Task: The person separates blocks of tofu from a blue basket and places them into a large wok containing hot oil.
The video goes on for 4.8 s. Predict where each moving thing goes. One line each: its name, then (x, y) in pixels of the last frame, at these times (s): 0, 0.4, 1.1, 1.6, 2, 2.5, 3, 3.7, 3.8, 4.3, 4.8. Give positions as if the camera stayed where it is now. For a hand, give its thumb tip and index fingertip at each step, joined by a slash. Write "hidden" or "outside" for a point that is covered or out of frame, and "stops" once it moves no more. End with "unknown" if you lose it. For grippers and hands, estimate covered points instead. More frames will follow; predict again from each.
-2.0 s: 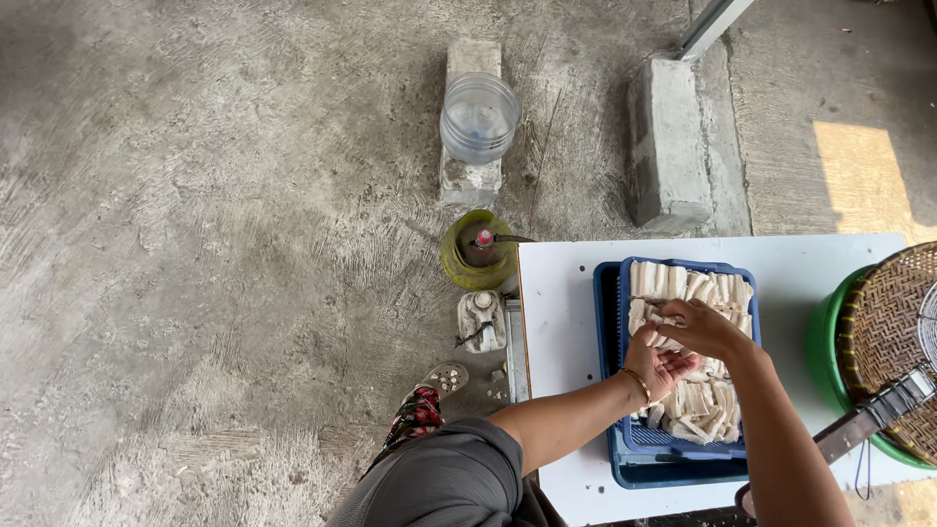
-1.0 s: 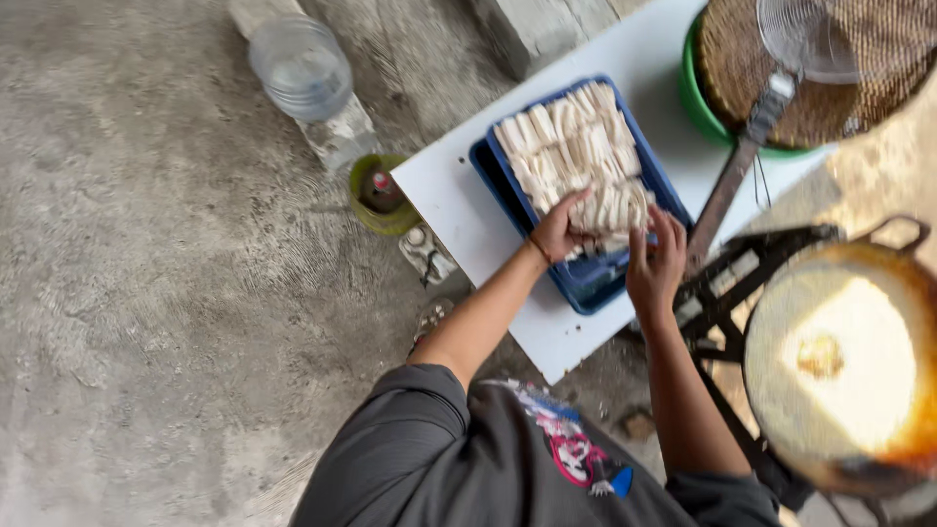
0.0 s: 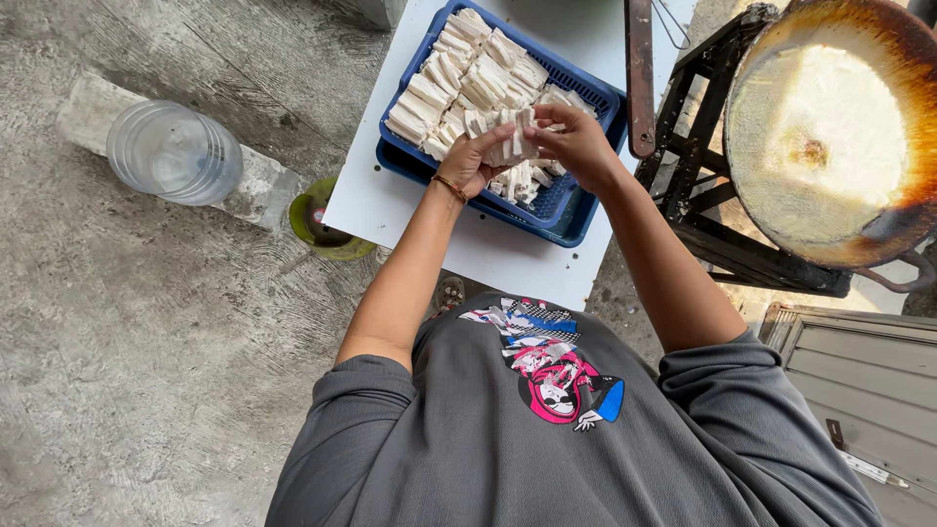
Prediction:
bunch of white tofu strips: (505, 135) (509, 134) (511, 130) (536, 133) (580, 151) (637, 262) (647, 474) outside outside (651, 488) (615, 240)
left hand: (506, 128)/(512, 122) (507, 130)/(510, 119) (505, 119)/(516, 112) (526, 122)/(536, 114) (576, 144)/(585, 139) (635, 252)/(648, 243) (656, 470)/(663, 459) outside outside (664, 497)/(671, 480) (622, 229)/(625, 221)
right hand: (532, 127)/(527, 117) (537, 124)/(531, 118) (544, 108)/(536, 97) (563, 123)/(557, 112) (604, 154)/(603, 143) (681, 279)/(674, 263) (675, 508)/(678, 482) outside outside (674, 517)/(678, 492) (646, 251)/(644, 235)

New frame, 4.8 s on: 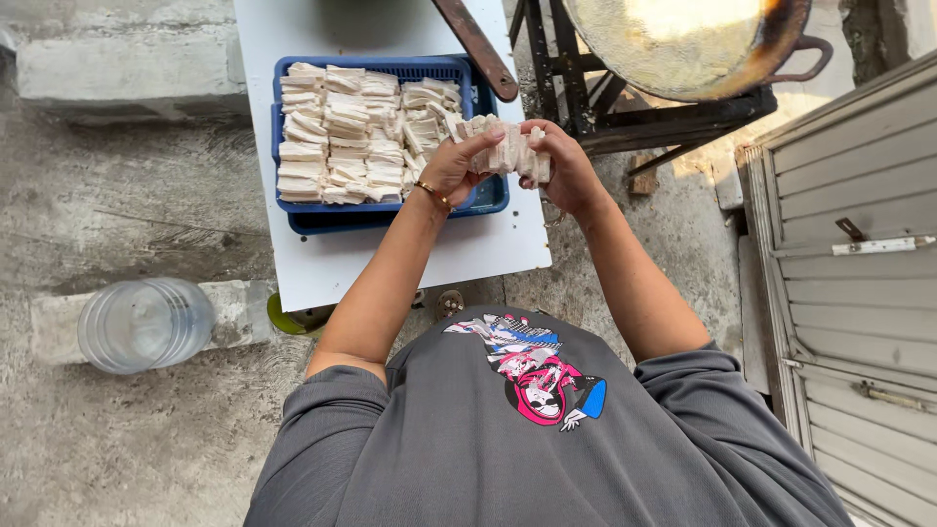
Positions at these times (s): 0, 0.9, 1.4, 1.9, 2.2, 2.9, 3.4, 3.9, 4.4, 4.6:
bunch of white tofu strips: (501, 149) (429, 116) (433, 102) (406, 83) (403, 135) (415, 97) (407, 97) stops
small handful of white tofu strips: hidden hidden (471, 113) (509, 58) (639, 39) hidden hidden hidden hidden hidden
left hand: (499, 137)/(502, 131) (431, 97)/(427, 89) (443, 83)/(438, 78) (427, 75)/(420, 67) (417, 122)/(412, 113) (410, 81)/(423, 78) (411, 89)/(416, 89) (410, 91)/(414, 87) (406, 92)/(412, 87) (414, 95)/(416, 89)
right hand: (526, 142)/(522, 132) (447, 97)/(427, 98) (473, 87)/(440, 95) (521, 35)/(490, 24) (644, 17)/(634, 19) (432, 87)/(431, 77) (432, 85)/(424, 77) (429, 87)/(425, 76) (432, 82)/(423, 78) (426, 97)/(421, 89)

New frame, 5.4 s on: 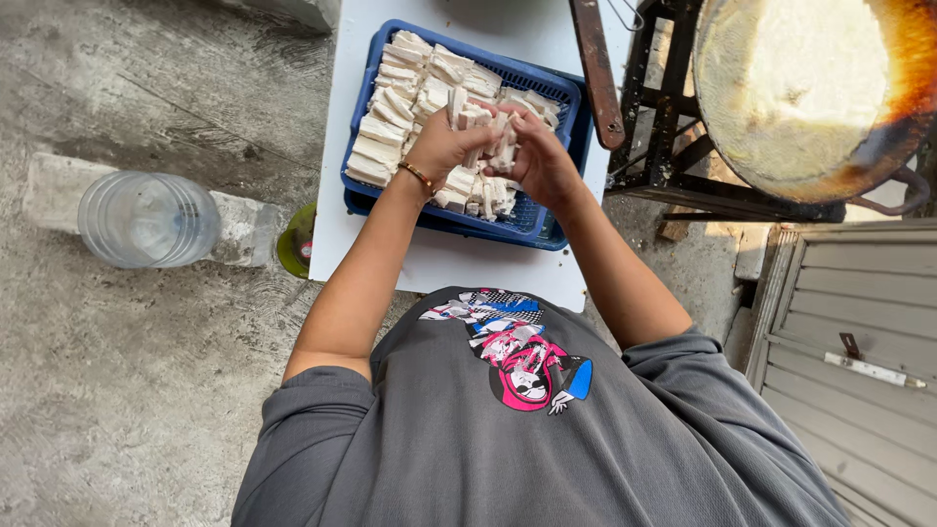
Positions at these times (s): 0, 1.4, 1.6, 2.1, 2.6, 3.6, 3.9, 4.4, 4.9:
bunch of white tofu strips: (480, 129) (427, 194) (431, 204) (419, 220) (426, 221) (493, 193) (490, 180) stops
left hand: (498, 128)/(496, 112) (448, 201)/(448, 184) (453, 217)/(452, 199) (442, 233)/(442, 218) (447, 233)/(447, 215) (496, 194)/(508, 179) (497, 179)/(503, 168) (493, 179)/(489, 159) (501, 179)/(499, 159)
right hand: (520, 119)/(496, 110) (592, 192)/(588, 191) (584, 187)/(576, 192) (577, 183)/(571, 188) (572, 175)/(565, 181) (544, 215)/(551, 191) (508, 190)/(509, 167) (515, 179)/(507, 171) (512, 184)/(508, 158)

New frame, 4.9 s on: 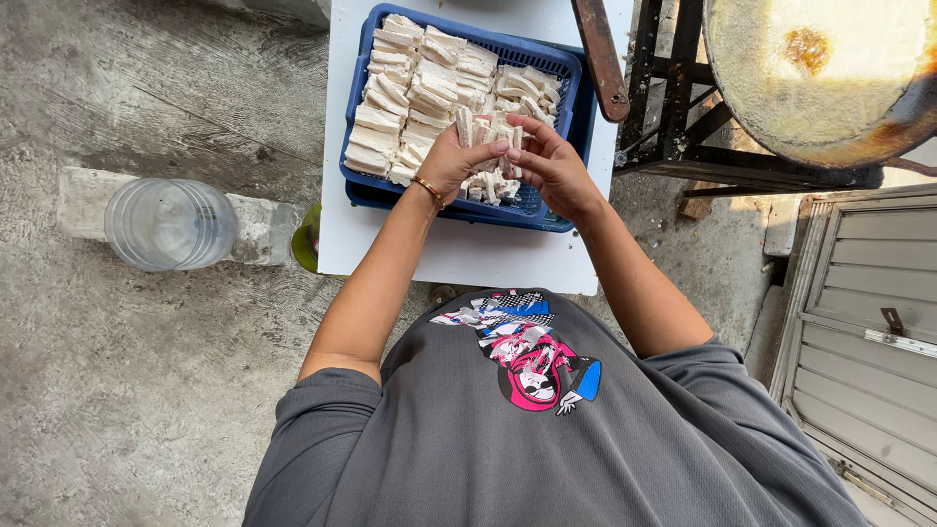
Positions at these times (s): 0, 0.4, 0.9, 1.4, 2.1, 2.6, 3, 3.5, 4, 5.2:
bunch of white tofu strips: (488, 141) (492, 141) (488, 135) (494, 136) (492, 134) (493, 142) (494, 140) (499, 142) (507, 132) (729, 90)
left hand: (502, 144)/(499, 123) (500, 141)/(500, 120) (494, 137)/(499, 121) (503, 138)/(501, 122) (490, 134)/(496, 119) (493, 126)/(498, 117) (487, 134)/(494, 115) (497, 127)/(500, 114) (489, 123)/(496, 105) (470, 179)/(467, 140)
right hand: (514, 149)/(509, 120) (531, 146)/(513, 120) (526, 143)/(509, 117) (527, 134)/(503, 121) (511, 137)/(508, 111) (522, 121)/(492, 112) (509, 130)/(495, 110) (530, 116)/(495, 109) (508, 133)/(508, 96) (747, 65)/(734, 67)

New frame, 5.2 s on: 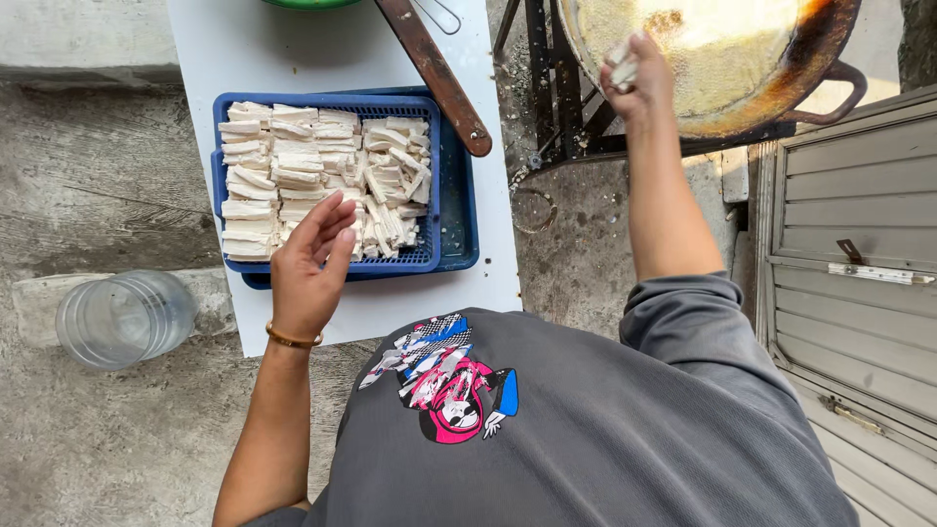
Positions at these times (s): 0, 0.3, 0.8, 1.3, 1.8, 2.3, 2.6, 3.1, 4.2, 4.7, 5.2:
bunch of white tofu strips: (622, 66) (665, 94) hidden hidden hidden hidden hidden hidden hidden hidden hidden
bunch of white tofu strips: hidden hidden hidden (308, 165) (324, 181) (330, 176) (352, 166) (368, 160) (357, 196) (373, 191) (373, 186)
left hand: (349, 235)/(337, 196) (310, 257)/(294, 229) (343, 254)/(335, 234) (324, 204)/(367, 165) (316, 212)/(365, 161) (312, 205)/(347, 164) (332, 182)/(359, 156) (367, 166)/(371, 158) (364, 199)/(360, 168) (365, 196)/(373, 165) (364, 190)/(373, 159)
right hand: (632, 38)/(624, 41) (706, 57)/(701, 63) (353, 147)/(334, 114) (311, 191)/(287, 167) (332, 208)/(315, 183) (339, 202)/(314, 183) (371, 210)/(353, 192) (371, 140)/(352, 117) (387, 180)/(374, 166) (406, 172)/(398, 168) (413, 174)/(399, 162)

